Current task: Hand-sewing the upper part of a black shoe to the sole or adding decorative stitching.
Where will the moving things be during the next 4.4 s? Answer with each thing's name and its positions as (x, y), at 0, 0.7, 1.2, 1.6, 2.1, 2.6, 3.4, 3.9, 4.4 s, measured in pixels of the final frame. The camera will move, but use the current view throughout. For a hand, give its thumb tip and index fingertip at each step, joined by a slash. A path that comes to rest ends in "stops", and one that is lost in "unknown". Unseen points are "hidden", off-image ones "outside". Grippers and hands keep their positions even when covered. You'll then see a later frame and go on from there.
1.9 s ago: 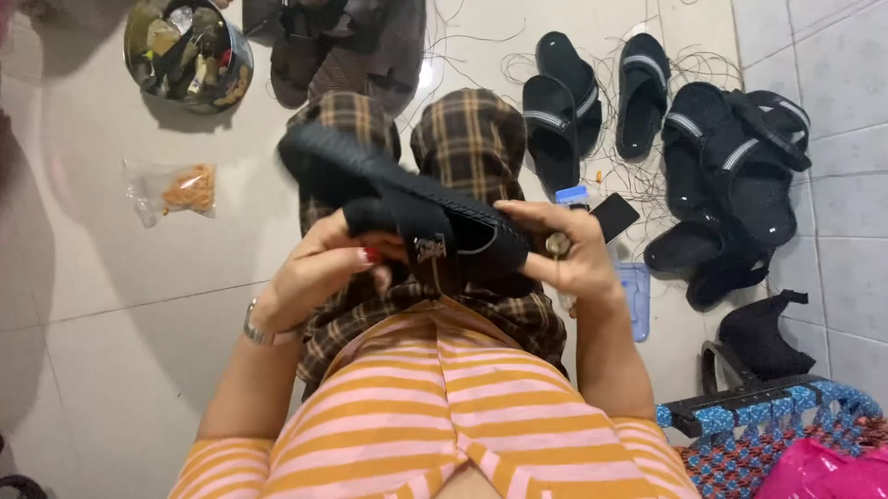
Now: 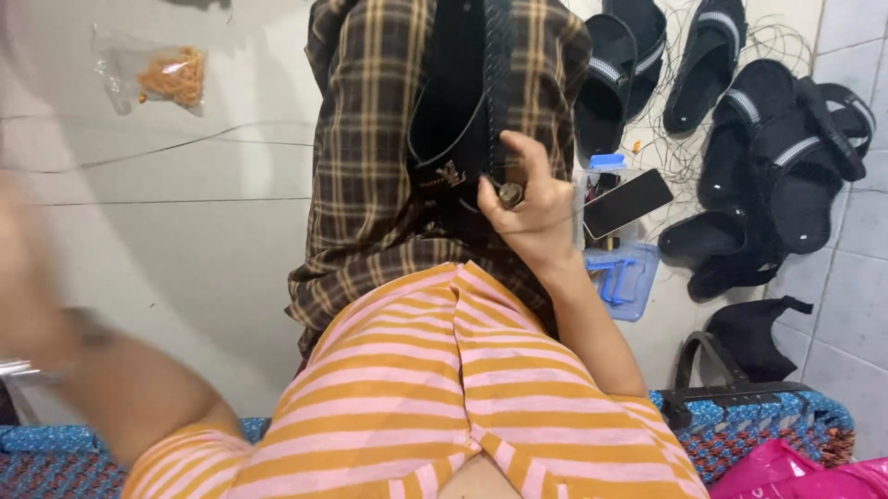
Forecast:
black slide sandal with metal logo: (461, 118) (463, 109) (469, 114) (468, 126) (468, 126) (468, 126) (467, 123) (471, 135) (473, 138)
wooden-handled sewing awl: (509, 194) (540, 212) (554, 258) (501, 315) (538, 230) (520, 216) (522, 195) (514, 189) (517, 198)
black sewing thread: hidden (367, 137) (502, 233) (458, 268) (460, 203) (453, 219) (370, 131) (361, 173) (233, 201)
right hand: (485, 183)/(503, 135) (500, 213)/(511, 162) (528, 254)/(519, 245) (474, 302)/(458, 290) (497, 216)/(501, 216) (483, 217)/(495, 195) (487, 195)/(516, 116) stops

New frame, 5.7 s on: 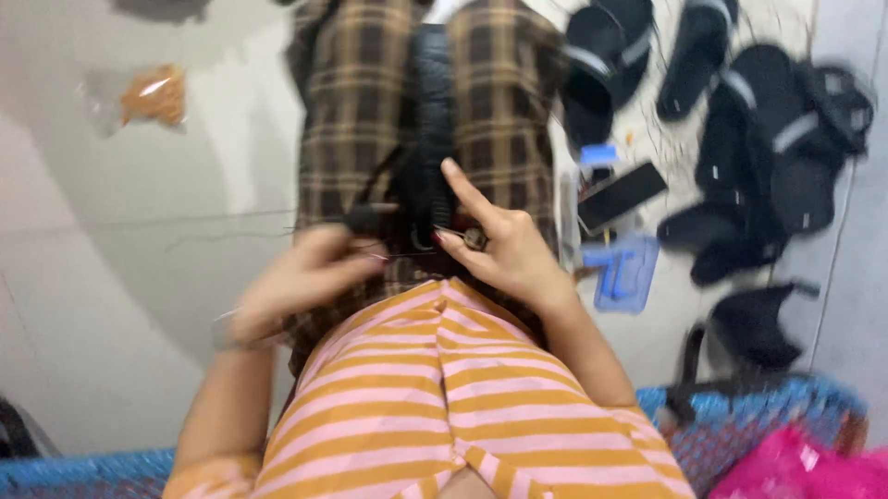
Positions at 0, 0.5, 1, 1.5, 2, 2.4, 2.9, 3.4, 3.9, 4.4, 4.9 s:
black slide sandal with metal logo: (430, 146) (375, 148) (426, 156) (455, 137) (469, 131) (469, 132) (462, 130) (448, 133) (424, 113) (424, 113) (428, 138)
wooden-handled sewing awl: (475, 238) (475, 230) (475, 222) (475, 214) (502, 219) (507, 223) (497, 223) (460, 221) (462, 218) (464, 230) (462, 239)
black sewing thread: (250, 231) (234, 203) (242, 187) (254, 166) (254, 166) (254, 166) (254, 166) (254, 166) (271, 171) (281, 171) (282, 196)
left hand: (363, 268)/(354, 239) (192, 174)/(162, 167) (441, 241)/(416, 136) (420, 183)/(415, 129) (433, 179)/(409, 129) (453, 189)/(400, 170) (454, 188)/(402, 176) (451, 193)/(404, 179) (386, 203)/(365, 197) (421, 232)/(438, 225) (419, 223)/(402, 235)
right hand: (453, 231)/(457, 169) (588, 233)/(586, 215) (568, 193)/(561, 190) (493, 233)/(466, 199) (498, 237)/(463, 207) (517, 247)/(471, 207) (499, 249)/(470, 210) (470, 242)/(449, 212) (473, 235)/(469, 217) (472, 246)/(478, 244) (460, 250)/(456, 233)

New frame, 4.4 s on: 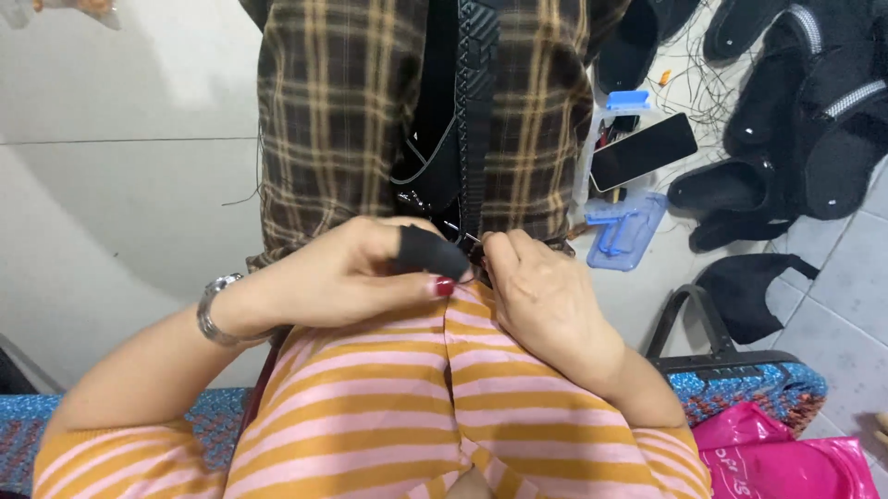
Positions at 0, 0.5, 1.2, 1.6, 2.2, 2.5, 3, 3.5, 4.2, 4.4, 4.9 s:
wooden-handled sewing awl: (480, 243) (477, 251) (500, 245) (551, 295) (570, 257) (520, 278) (786, 329) (539, 269) (584, 232) (544, 269) (519, 255)
black sewing thread: (254, 191) (257, 191) (241, 174) (239, 177) (251, 192) (247, 200) (180, 188) (413, 242) (198, 107) (413, 238) (442, 237)
left hand: (436, 282)/(458, 272) (429, 235)/(406, 246) (455, 263)/(429, 251) (426, 264)/(432, 220) (450, 247)/(434, 185) (396, 248)/(395, 227) (79, 131)/(51, 131) (379, 240)/(339, 252) (157, 91)/(122, 89) (368, 220)/(371, 192) (404, 166)/(434, 181)
right hand: (489, 265)/(494, 260) (473, 263)/(470, 242) (512, 262)/(483, 226) (553, 314)/(544, 284) (530, 260)/(547, 273) (492, 279)/(472, 265) outside/(843, 307) (531, 261)/(528, 239) (555, 222)/(552, 204) (514, 253)/(511, 219) (477, 238)/(480, 249)

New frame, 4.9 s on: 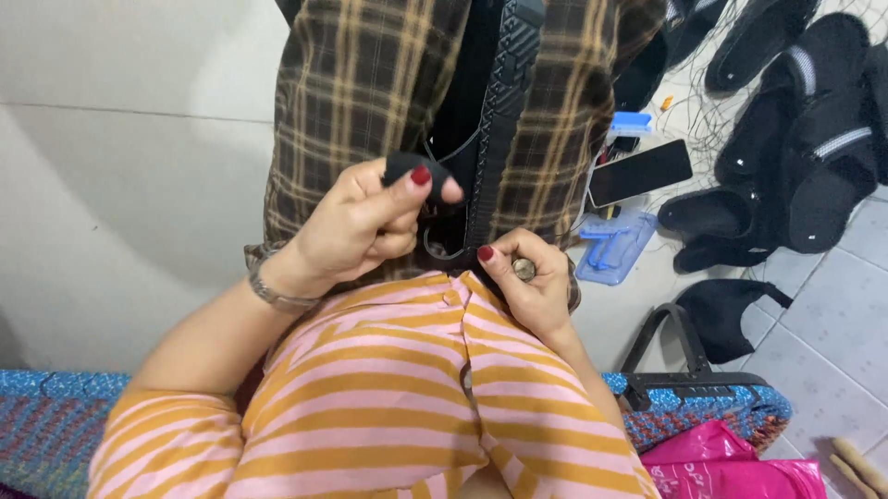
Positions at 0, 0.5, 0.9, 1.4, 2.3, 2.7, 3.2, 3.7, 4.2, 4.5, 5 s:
black slide sandal with metal logo: (483, 128) (472, 139) (483, 126) (465, 125) (478, 110) (457, 110) (461, 123) (461, 123) (496, 121) (503, 118) (504, 122)
wooden-handled sewing awl: (522, 269) (501, 237) (503, 244) (493, 239) (504, 221) (462, 232) (471, 237) (480, 242) (494, 238) (498, 237) (495, 230)
black sewing thread: (451, 247) hidden hidden hidden (182, 29) (182, 29) (425, 328) (186, 177) (200, 124) stops
left hand: (421, 175)/(449, 191) (367, 183)/(336, 186) (422, 199)/(409, 182) (392, 215)/(355, 205) (436, 170)/(428, 150) (423, 138)/(409, 139) (410, 285)/(416, 255) (90, 205)/(110, 194) (494, 183)/(452, 177) (499, 184)/(448, 177) (502, 184)/(455, 177)
right hand: (482, 249)/(483, 260) (471, 231)/(520, 139) (478, 218)/(532, 144) (470, 213)/(515, 139) (475, 206)/(512, 147) (443, 205)/(475, 154) (433, 357)/(432, 351) (505, 277)/(481, 232) (518, 270)/(493, 232) (527, 270)/(498, 229) (521, 273)/(497, 223)

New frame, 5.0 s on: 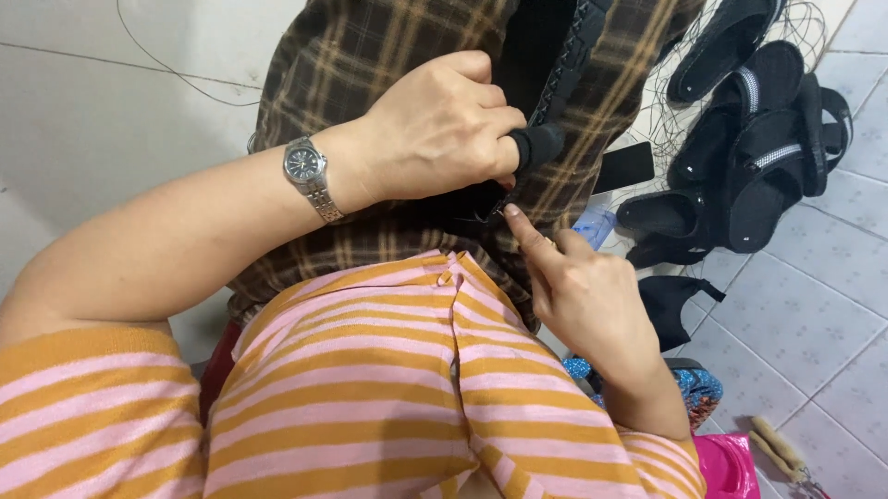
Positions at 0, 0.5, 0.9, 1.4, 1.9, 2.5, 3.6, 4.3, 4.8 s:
black slide sandal with metal logo: (538, 104) (542, 101) (540, 112) (508, 118) (508, 118) (508, 118) (517, 106) (529, 105) (529, 105)
wooden-handled sewing awl: (508, 216) (521, 238) (530, 246) (499, 232) (488, 232) (481, 233) (586, 265) hidden hidden
black sewing thread: (180, 75) (180, 75) (180, 75) (184, 75) (190, 64) (190, 54) (214, 54) (227, 32) (119, 52)
left hand: (523, 169)/(479, 158) (534, 161)/(473, 158) (532, 171)/(468, 157) (418, 238)/(380, 239) (440, 228)/(445, 209) (441, 225)/(446, 212) (488, 232)/(470, 219) (435, 225)/(433, 202) (287, 101)/(257, 51)
right hand: (531, 261)/(511, 209) (517, 253)/(506, 216) (503, 245)/(504, 222) (502, 253)/(505, 236) (488, 245)/(490, 229) (484, 247)/(484, 232) (549, 257)/(550, 258) (481, 241)/(474, 228) unknown

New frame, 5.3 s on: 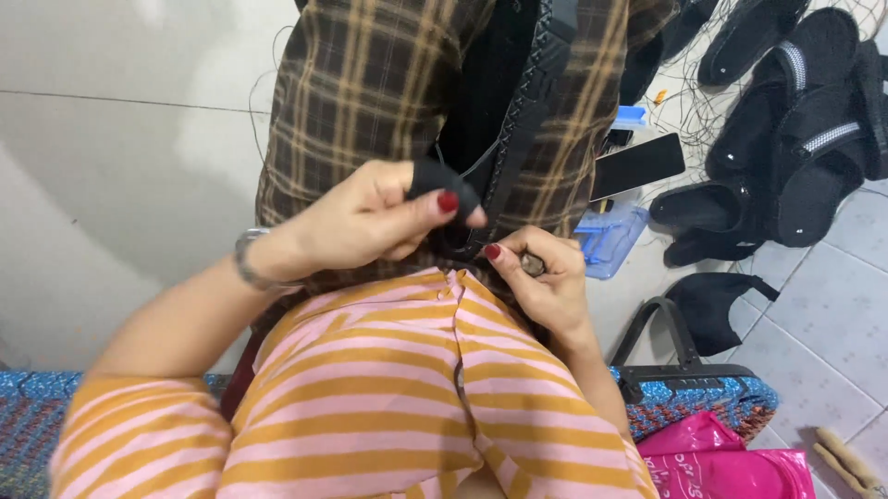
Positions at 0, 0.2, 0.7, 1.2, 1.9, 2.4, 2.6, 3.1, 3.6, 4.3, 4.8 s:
black slide sandal with metal logo: (494, 122) (501, 122) (485, 133) (485, 133) (521, 117) (520, 113) (518, 120) (488, 122) stops
wooden-handled sewing awl: (530, 263) (528, 258) (531, 257) (534, 257) (520, 244) (494, 237) (491, 243) (494, 240) (491, 242) (490, 245) (496, 251)
black sewing thread: (255, 111) (453, 235) (380, 313) (322, 188) (167, 87) (167, 87) (167, 87) (155, 87) (165, 93) (165, 104) (167, 96)
left hand: (451, 209)/(470, 230) (447, 160)/(476, 174) (336, 258)/(346, 261) (164, 108)/(44, 94) (499, 206)/(456, 172) (497, 207)/(459, 173) (491, 211)/(450, 171) (414, 321)/(384, 302) (413, 219)/(371, 212) (471, 204)/(442, 225) (372, 224)/(354, 205)
right hand: (488, 246)/(491, 260) (487, 239)/(490, 252) (495, 360)/(463, 319) (524, 273)/(497, 235) (530, 281)/(510, 226) (511, 266)/(490, 229) (498, 263)/(483, 231) (503, 264)/(500, 236) (497, 266)/(498, 239) (494, 267)/(493, 238) (511, 242)/(507, 200)

